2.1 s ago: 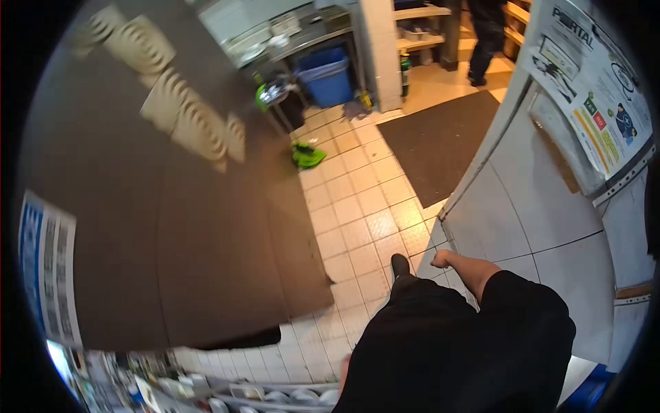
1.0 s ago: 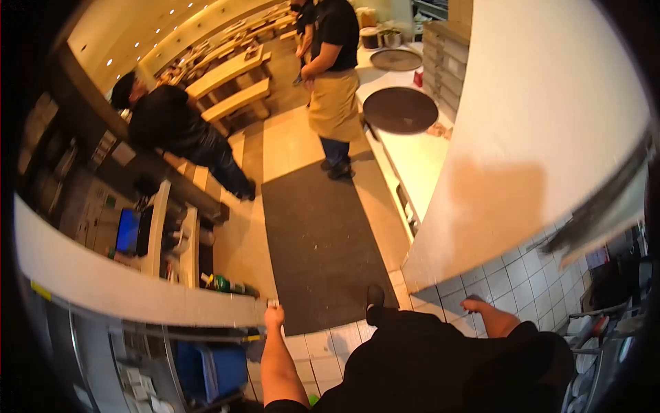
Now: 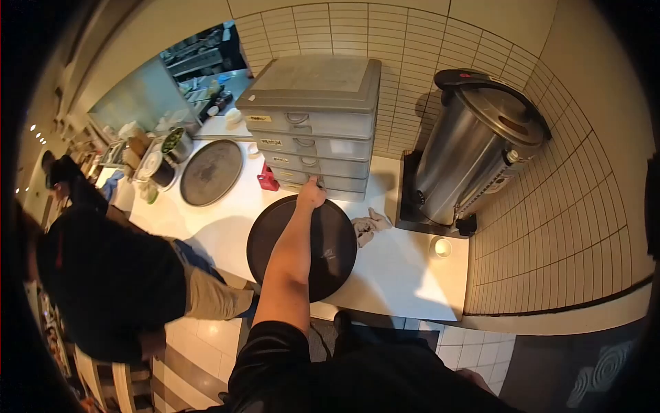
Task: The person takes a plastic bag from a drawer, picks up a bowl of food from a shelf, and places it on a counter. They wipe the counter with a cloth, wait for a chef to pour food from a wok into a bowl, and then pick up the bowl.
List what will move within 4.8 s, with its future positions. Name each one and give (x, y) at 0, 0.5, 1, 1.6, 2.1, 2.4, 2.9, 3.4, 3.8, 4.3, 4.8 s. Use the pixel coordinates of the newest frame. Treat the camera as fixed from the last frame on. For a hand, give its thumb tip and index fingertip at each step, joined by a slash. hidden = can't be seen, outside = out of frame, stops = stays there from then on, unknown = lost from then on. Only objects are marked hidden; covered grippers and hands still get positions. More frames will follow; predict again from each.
translucent plastic drawer: (319, 191) (313, 205) (308, 204) (323, 188) (323, 188) hidden hidden hidden hidden hidden hidden
clear plastic bag: hidden (328, 194) (326, 189) (437, 331) (489, 391) (522, 380) (562, 338) (580, 270) (582, 242) (589, 226) (600, 234)
left hand: (323, 190)/(317, 176) (323, 222)/(313, 212) (320, 224)/(294, 206) (370, 223)/(375, 228) (502, 372)/(502, 365) (517, 380)/(524, 366) (561, 333)/(562, 332) (584, 267)/(580, 268) (582, 237)/(580, 240) (592, 224)/(592, 225) (605, 232)/(606, 232)
right hand: (452, 375)/(449, 375) (336, 214)/(339, 207) (339, 184)/(342, 185) (473, 324)/(461, 332) (508, 383)/(501, 383) (534, 371)/(531, 369) (567, 335)/(564, 335) (585, 279)/(584, 274) (585, 241)/(583, 244) (593, 231)/(591, 231) (600, 237)/(599, 239)

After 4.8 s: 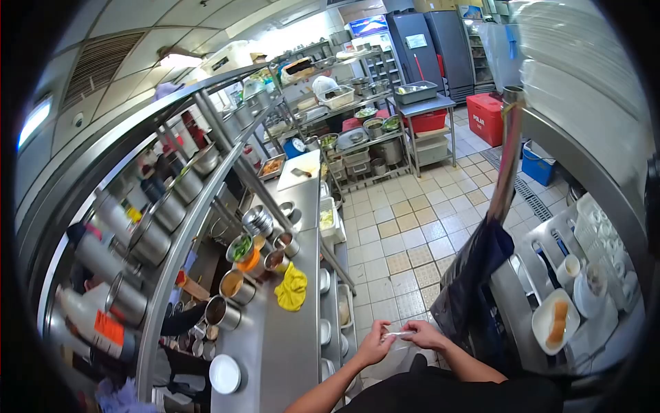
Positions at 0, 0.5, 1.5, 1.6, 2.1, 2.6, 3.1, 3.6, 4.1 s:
clear plastic bag: (397, 351) (416, 297) (489, 221) (499, 228) (508, 213) (539, 209) (550, 211) (555, 180) (494, 235)
white square bowl of orange meat stew: hidden hidden (611, 95) (611, 95) (611, 95) (611, 94) (581, 96) (529, 169) (536, 173)
left hand: (393, 338)/(390, 327) (401, 297)/(412, 285) (493, 209)/(499, 212) (503, 211)/(507, 215) (515, 207)/(517, 217) (605, 74)/(610, 96) (580, 81)/(583, 88) (541, 153)/(557, 167) (532, 158)/(542, 163)
right hand: (400, 339)/(401, 335) (424, 274)/(423, 281) (493, 230)/(495, 231) (495, 240)/(500, 244) (506, 220)/(506, 223) (536, 212)/(536, 213) (548, 217)/(548, 221) (556, 186)/(565, 189) (491, 237)/(492, 246)

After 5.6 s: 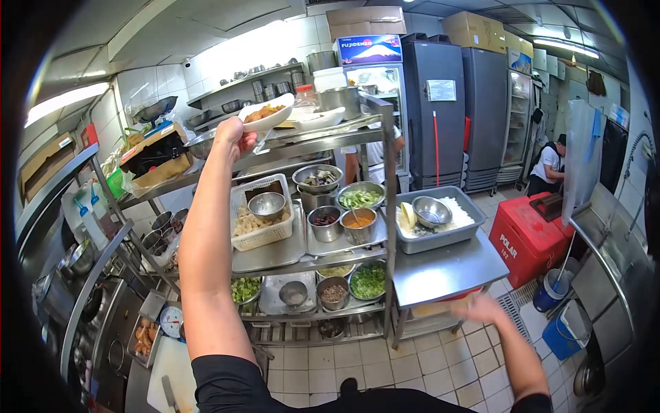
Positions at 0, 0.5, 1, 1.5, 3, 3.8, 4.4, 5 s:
clear plastic bag: (445, 307) (416, 216) (361, 98) (458, 332) hidden hidden hidden hidden
white square bowl of orange meat stew: (265, 115) (244, 115) (259, 119) hidden hidden hidden hidden hidden
white bowl of dark food: (317, 120) (315, 121) (339, 115) hidden hidden hidden hidden hidden
left hand: (240, 123)/(253, 125) (252, 122)/(261, 128) (269, 118)/(272, 135) (383, 305)/(392, 283) unknown
right hand: (458, 317)/(470, 314) (338, 120)/(340, 114) (374, 108)/(376, 106) (458, 315)/(463, 309) unknown

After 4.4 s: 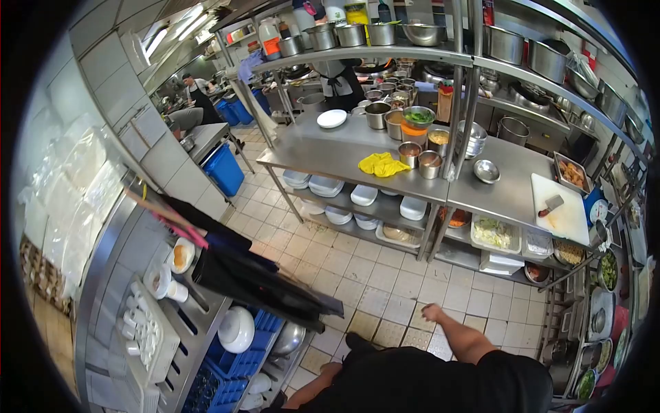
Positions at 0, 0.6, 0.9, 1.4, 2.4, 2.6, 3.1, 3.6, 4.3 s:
yellow cloth: (383, 165) (383, 165) (383, 165) (381, 167) (380, 181) stops
left hand: (342, 373)/(337, 369) (331, 289)/(329, 288) (338, 249)/(337, 252) (316, 289)/(315, 291) (318, 169)/(312, 167) (318, 165)/(312, 166) (313, 161)/(306, 159) stops
right hand: (421, 316)/(421, 313) (451, 314)/(451, 315) (402, 228)/(404, 223) (370, 171)/(377, 161) (371, 185)/(379, 174) (366, 187)/(376, 175) (366, 195)/(373, 176) stops

